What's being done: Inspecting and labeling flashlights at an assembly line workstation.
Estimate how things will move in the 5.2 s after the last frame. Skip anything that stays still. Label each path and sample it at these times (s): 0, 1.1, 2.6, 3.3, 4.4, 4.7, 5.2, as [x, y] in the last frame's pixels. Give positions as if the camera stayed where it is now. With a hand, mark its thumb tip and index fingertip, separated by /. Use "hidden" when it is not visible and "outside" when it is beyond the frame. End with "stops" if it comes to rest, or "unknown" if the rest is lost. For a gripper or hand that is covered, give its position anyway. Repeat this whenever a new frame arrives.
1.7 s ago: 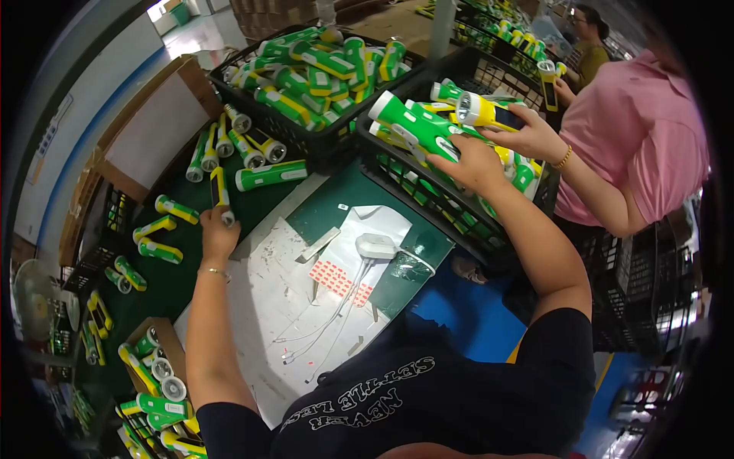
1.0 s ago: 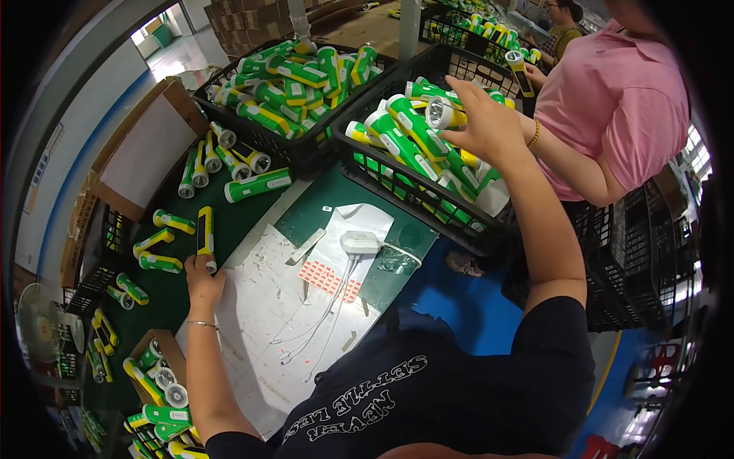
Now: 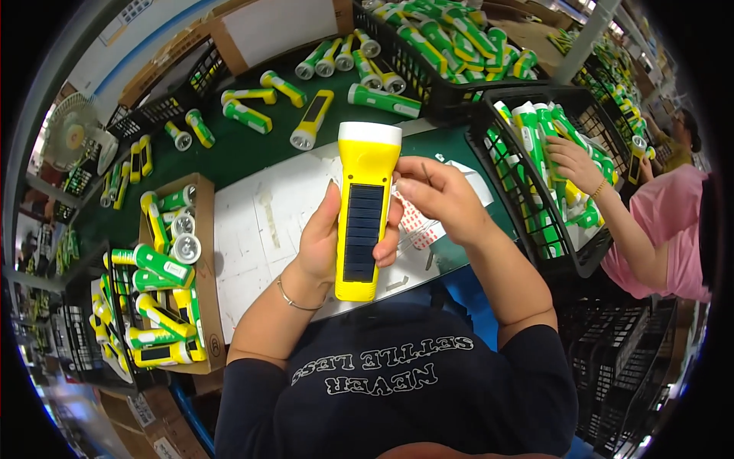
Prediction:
green and yellow flashlight: [365, 212] [348, 223] [337, 237] [329, 261] [307, 250] [314, 253] [319, 226]
thin metal tool: [425, 173] [398, 190] [359, 214] [372, 228] [353, 216] [362, 228] [345, 201]
left hand: [321, 180]/[390, 174] [303, 191]/[366, 196] [301, 224]/[342, 209] [340, 283]/[351, 226] [308, 265]/[326, 215] [323, 271]/[340, 220] [322, 230]/[323, 198]
right hand: [399, 183]/[381, 169] [371, 206]/[369, 204] [370, 226]/[379, 223] [367, 182]/[347, 178] [359, 231]/[370, 226] [359, 206]/[365, 245] [372, 215]/[376, 208]

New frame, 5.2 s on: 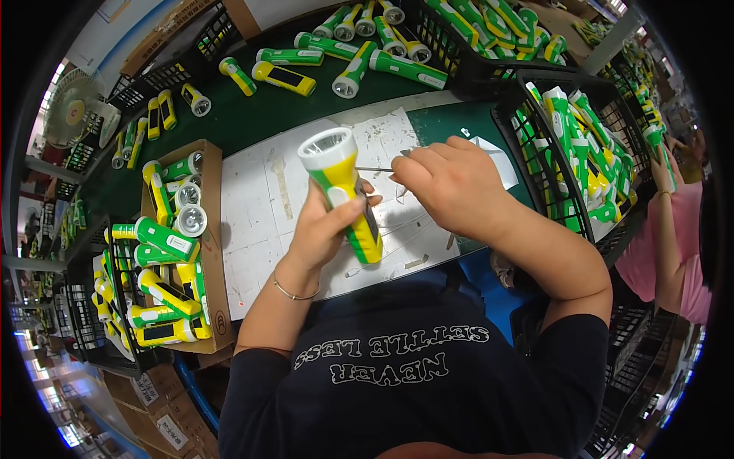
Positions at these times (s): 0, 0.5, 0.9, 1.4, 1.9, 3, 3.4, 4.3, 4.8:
green and yellow flashlight: [354, 69] [354, 69] [354, 69] [354, 69] [354, 69] [354, 69] [354, 69] [376, 64] [332, 98]
green and yellow flashlight: [343, 196] [349, 219] [362, 230] [350, 217] [333, 222] [342, 212] [405, 205] [592, 119] [598, 120]
thin metal tool: [377, 170] [401, 180] [400, 182] [399, 183] [406, 183] [406, 159] hidden hidden hidden
left hand: [350, 201]/[350, 166] [307, 190]/[363, 184] [329, 210]/[375, 193] [319, 197]/[361, 187] [316, 188]/[365, 185] [326, 196]/[362, 188] [379, 243]/[372, 175] [380, 98]/[366, 70] [303, 65]/[326, 65]
right hand: [406, 188]/[412, 180] [380, 208]/[373, 197] [380, 230]/[367, 214] [406, 190]/[397, 195] [410, 200]/[415, 198] [409, 161]/[392, 159] [426, 168]/[403, 131] [583, 111]/[592, 110] [504, 130]/[504, 110]

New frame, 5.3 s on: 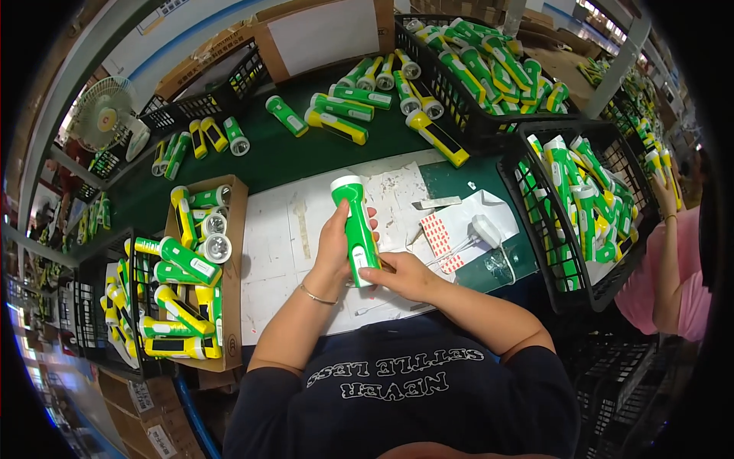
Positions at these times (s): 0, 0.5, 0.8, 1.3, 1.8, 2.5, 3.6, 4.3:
green and yellow flashlight: [357, 231] [361, 238] [360, 244] [368, 243] [358, 243] [372, 262] [362, 239] [332, 242]
thin metal tool: hidden hidden hidden hidden [382, 254] hidden [398, 230] [401, 251]
white multi-head charging cable: [442, 256] [442, 256] [442, 256] [442, 256] [442, 256] [442, 256] [391, 270] [397, 274]
left hand: [345, 201]/[365, 204] [349, 208]/[373, 215] [347, 213]/[372, 222] [354, 214]/[371, 212] [348, 220]/[362, 215] [332, 297]/[334, 269] [363, 272]/[347, 232] [324, 242]/[342, 237]
right hand: [362, 273]/[367, 276] [367, 282]/[371, 285] [384, 270]/[386, 278] [384, 269]/[392, 264] [364, 269]/[393, 267] [405, 272]/[392, 224] [381, 248]/[386, 249] [389, 264]/[396, 259]

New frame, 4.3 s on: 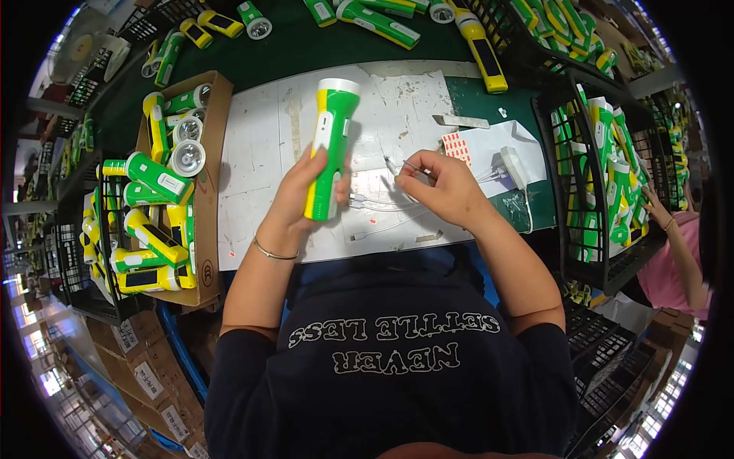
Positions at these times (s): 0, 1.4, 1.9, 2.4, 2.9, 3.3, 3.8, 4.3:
green and yellow flashlight: [329, 149] [602, 137] [602, 137] [602, 137] hidden hidden hidden hidden
green and yellow flashlight: [481, 50] [481, 50] [481, 50] [481, 50] [484, 47] [389, 115] [356, 154] [370, 180]
green and yellow flashlight: hidden [615, 199] hidden [617, 170] [614, 156] hidden hidden hidden
thin metal tool: [415, 170] hidden hidden hidden hidden hidden [394, 186] hidden
left hand: [320, 148]/[344, 143] [385, 137]/[395, 123] [374, 144]/[384, 132] [367, 143]/[380, 131] [370, 149]/[381, 136] [363, 87]/[403, 93] [344, 122]/[369, 134] [370, 149]/[378, 153]
right hand: [399, 184]/[407, 177] [612, 159]/[625, 169] unknown

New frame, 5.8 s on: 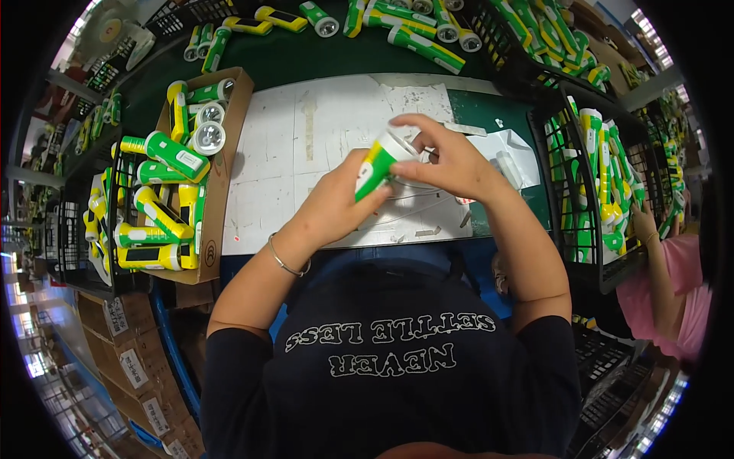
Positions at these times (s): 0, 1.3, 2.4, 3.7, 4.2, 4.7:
green and yellow flashlight: [378, 165] [365, 165] [347, 130] [610, 153] stops
green and yellow flashlight: [427, 49] [427, 49] [427, 49] [453, 57] [384, 126] [375, 159]
thin metal tool: hidden [409, 144] [412, 159] hidden hidden hidden
white multi-head charging cable: [413, 199] [404, 186] [396, 186] [481, 171] stops
left hand: [389, 193]/[377, 160] [373, 182]/[355, 136] [358, 154]/[334, 118] [374, 151]/[377, 133] [360, 106]/[393, 116] [366, 132]/[391, 153]
right hand: [400, 171]/[398, 130] [389, 156]/[394, 162] [392, 171]/[398, 148] [478, 82]/[488, 69] [397, 146]/[392, 170] [385, 203]/[388, 215]

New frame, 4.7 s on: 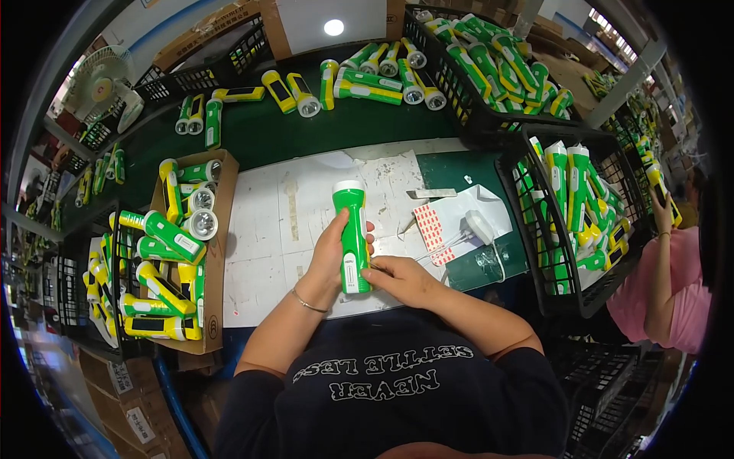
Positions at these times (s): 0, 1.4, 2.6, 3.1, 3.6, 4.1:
green and yellow flashlight: [351, 236] [345, 252] [343, 240] [351, 245] [352, 235] [353, 233]
white multi-head charging cable: [436, 250] [436, 250] [379, 260] [382, 262] stops
left hand: [342, 210]/[366, 226] [354, 245]/[347, 224] [335, 256]/[334, 237] [341, 264]/[337, 240] [350, 267]/[336, 231] [351, 264]/[332, 225]
right hand: [365, 274]/[370, 282] [376, 236]/[387, 223] [369, 243]/[376, 241] [371, 247]/[378, 246] [370, 247]/[377, 248] [369, 239]/[377, 243]

